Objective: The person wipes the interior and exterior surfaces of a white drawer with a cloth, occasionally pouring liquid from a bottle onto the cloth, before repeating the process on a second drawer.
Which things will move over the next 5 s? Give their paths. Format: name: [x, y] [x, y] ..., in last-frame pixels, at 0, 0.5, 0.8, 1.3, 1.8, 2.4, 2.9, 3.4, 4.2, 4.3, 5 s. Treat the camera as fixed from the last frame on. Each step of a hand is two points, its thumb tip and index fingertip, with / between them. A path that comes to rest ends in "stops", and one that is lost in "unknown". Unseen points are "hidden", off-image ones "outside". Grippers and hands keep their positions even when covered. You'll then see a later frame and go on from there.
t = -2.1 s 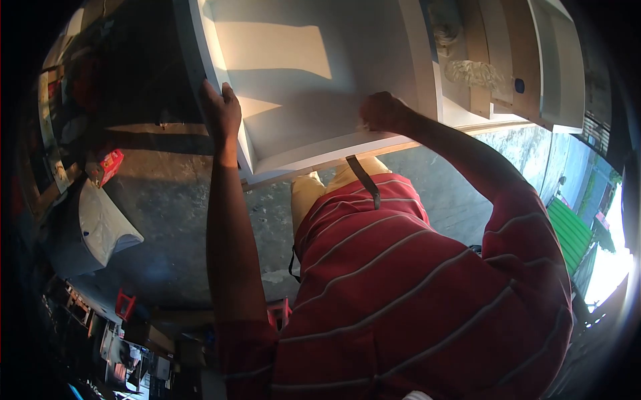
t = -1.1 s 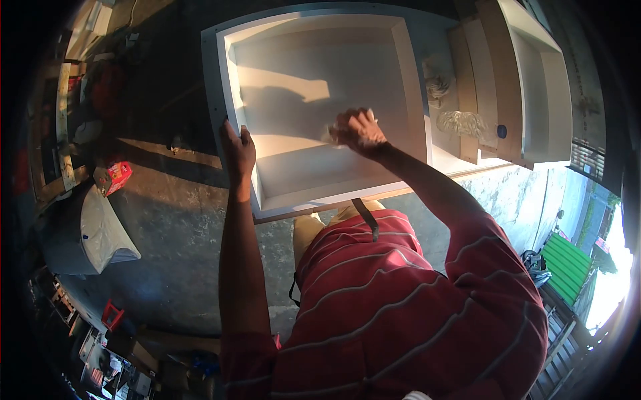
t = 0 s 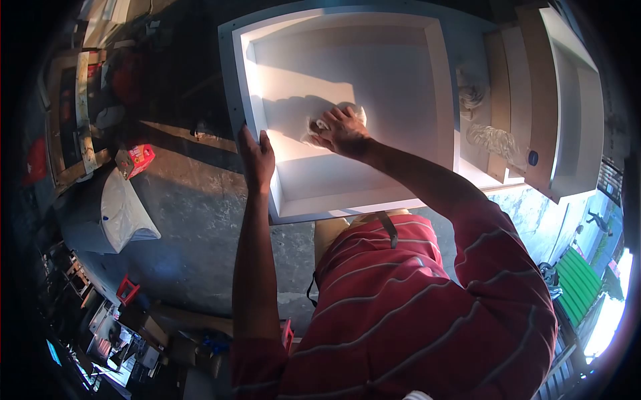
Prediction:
white drawer: [346, 112] [342, 112] [343, 113] [339, 109] [343, 110] [348, 107] [342, 123] [270, 219] [374, 323] [386, 349] outside
white wiping cloth: [335, 124] [343, 41] [395, 37] [349, 41] [328, 48] [334, 190] [300, 227] [284, 298] hidden [530, 13] [316, 386]
left hand: [263, 130]/[247, 118] [262, 130]/[246, 120] [263, 130]/[246, 119] [264, 130]/[247, 120] [263, 130]/[247, 120] [266, 134]/[242, 120] [259, 133]/[247, 108] [262, 209]/[111, 49] [354, 389]/outside [350, 374]/outside [344, 371]/[210, 383]
right hand: [317, 131]/[316, 121] [338, 42]/[337, 31] [387, 28]/[397, 30] [345, 36]/[355, 35] [321, 42]/[335, 35] [331, 190]/[329, 182] [303, 233]/[295, 224] [277, 297]/[264, 292] unknown

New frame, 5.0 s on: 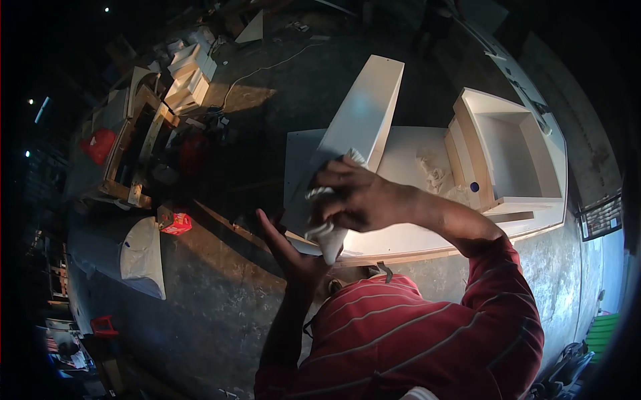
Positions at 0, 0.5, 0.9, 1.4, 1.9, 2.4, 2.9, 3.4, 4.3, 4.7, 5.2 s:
white drawer: [351, 152] [339, 163] [370, 162] [361, 162] [354, 166] [359, 163] [342, 167] [343, 168] [354, 159] [354, 163] [359, 158]
white wiping cloth: [329, 208] [332, 203] [330, 145] [324, 214] [343, 125] stops
left hand: [344, 236]/[263, 205] [347, 231]/[275, 200] [342, 232]/[272, 202] [345, 238]/[278, 204] [346, 241]/[273, 209] [300, 329]/[291, 326] [289, 324]/[280, 321] [280, 319]/[272, 316] [259, 307]/[251, 305] [147, 293]/[130, 287] [346, 217]/[320, 181]
right hand: [339, 209]/[330, 206] [329, 210]/[321, 192] [322, 164]/[323, 139] [328, 250]/[306, 211] [345, 116]/[339, 112] [340, 115]/[336, 107] [337, 112]/[332, 106] [339, 110]/[333, 105] [341, 115]/[336, 107] [339, 116]/[332, 107] [340, 116]/[338, 111]

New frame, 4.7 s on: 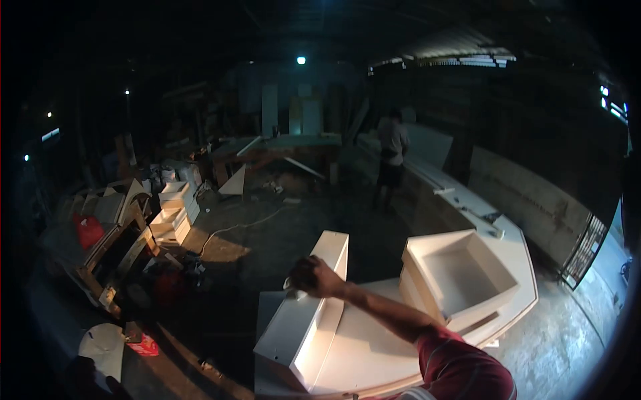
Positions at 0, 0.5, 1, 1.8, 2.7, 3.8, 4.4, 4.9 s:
white drawer: [309, 315] [309, 310] [313, 310] [308, 313] [328, 310] [334, 313] [303, 312] [308, 303]
white wiping cloth: [296, 286] [298, 285] [298, 287] [305, 279] [305, 279] [305, 279] [305, 279] [299, 339]
left hand: [143, 366]/[128, 357] [301, 349]/[281, 325] [301, 352]/[282, 324] [299, 355]/[282, 326] [300, 354]/[288, 326] [299, 352]/[289, 326] [296, 353]/[283, 325] [299, 358]/[264, 334]
right hand: [296, 282]/[292, 275] [297, 282]/[296, 278] [298, 280]/[295, 272] [299, 275]/[297, 257] outside outside [378, 348]/[375, 344] [304, 329]/[286, 321]

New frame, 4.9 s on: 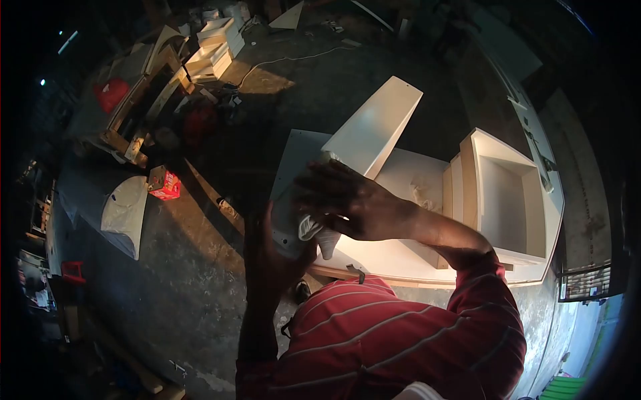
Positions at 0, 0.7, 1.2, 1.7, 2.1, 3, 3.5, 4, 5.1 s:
white drawer: [346, 165] [334, 185] [313, 201] [317, 193] [331, 192] [352, 172] [343, 185] [323, 201] [332, 196]
white wiping cloth: [319, 215] [366, 113] [354, 134] [331, 160] [374, 119] [387, 98] [378, 103] [311, 189] [340, 192]
left hand: [311, 241]/[273, 199] [312, 239]/[261, 199] [320, 240]/[259, 199] [317, 237]/[257, 199] [316, 241]/[258, 203] [311, 250]/[251, 210] [309, 244]/[248, 210] [314, 247]/[253, 207] [314, 248]/[266, 207]
right hand: [330, 203]/[308, 185] [370, 122]/[361, 113] [344, 148]/[341, 138] [327, 175]/[314, 162] [372, 127]/[366, 119] [394, 102]/[391, 91] [378, 112]/[374, 98] [312, 196]/[304, 186] [339, 206]/[331, 194]

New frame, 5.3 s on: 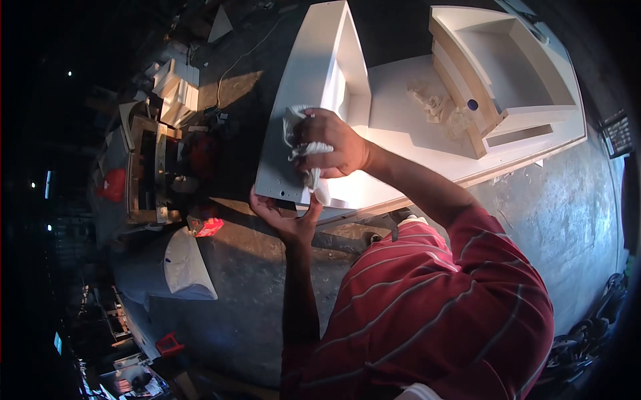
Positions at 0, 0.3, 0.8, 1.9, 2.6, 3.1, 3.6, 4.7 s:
white drawer: [319, 115] [328, 115] [325, 108] [319, 113] [322, 108] [326, 111] [327, 110] [338, 100]
white wiping cloth: [303, 150] [334, 20] [336, 20] [299, 84] [303, 36] [314, 22] [313, 74] [313, 115]
left hand: [319, 193]/[257, 180] [313, 193]/[253, 184] [313, 196]/[250, 193] [320, 191]/[256, 187] [319, 191]/[256, 186] [317, 192]/[253, 190] stops
right hand: [318, 163]/[301, 155] [333, 23]/[326, 17] [331, 20]/[325, 15] [312, 76]/[295, 69] [312, 37]/[302, 33] [321, 26]/[314, 20] [320, 80]/[315, 70] [327, 109]/[319, 99]

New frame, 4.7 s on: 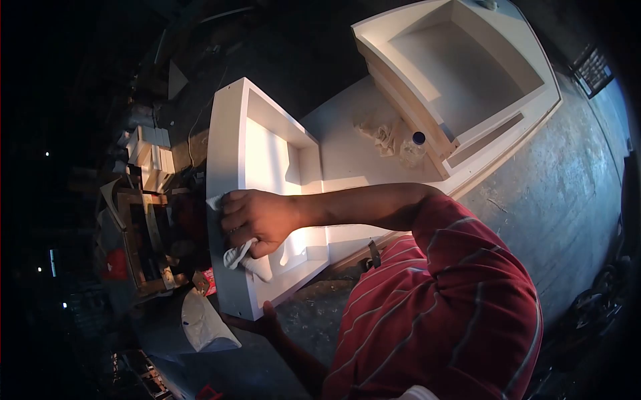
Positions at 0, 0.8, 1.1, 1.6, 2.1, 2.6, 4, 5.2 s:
white drawer: [268, 195] [267, 207] [269, 200] [269, 200] [259, 204] [252, 219] [247, 204] [204, 249]
white wiping cloth: [236, 250] [217, 149] [243, 289] [242, 298] [242, 311] [229, 57] [278, 117] [196, 128]
left hand: [267, 299]/[220, 300] [267, 296]/[220, 298] [264, 294]/[221, 295] [264, 295]/[220, 295] [266, 295]/[223, 296] [274, 291]/[227, 295] [216, 230]/[179, 194] [188, 315]/[144, 286]
right hand: [245, 241]/[238, 228] [224, 162]/[224, 151] [249, 282]/[244, 268] [247, 287]/[241, 273] [251, 299]/[237, 291] [233, 67]/[225, 56] [269, 120]/[275, 107] [199, 127]/[185, 113]

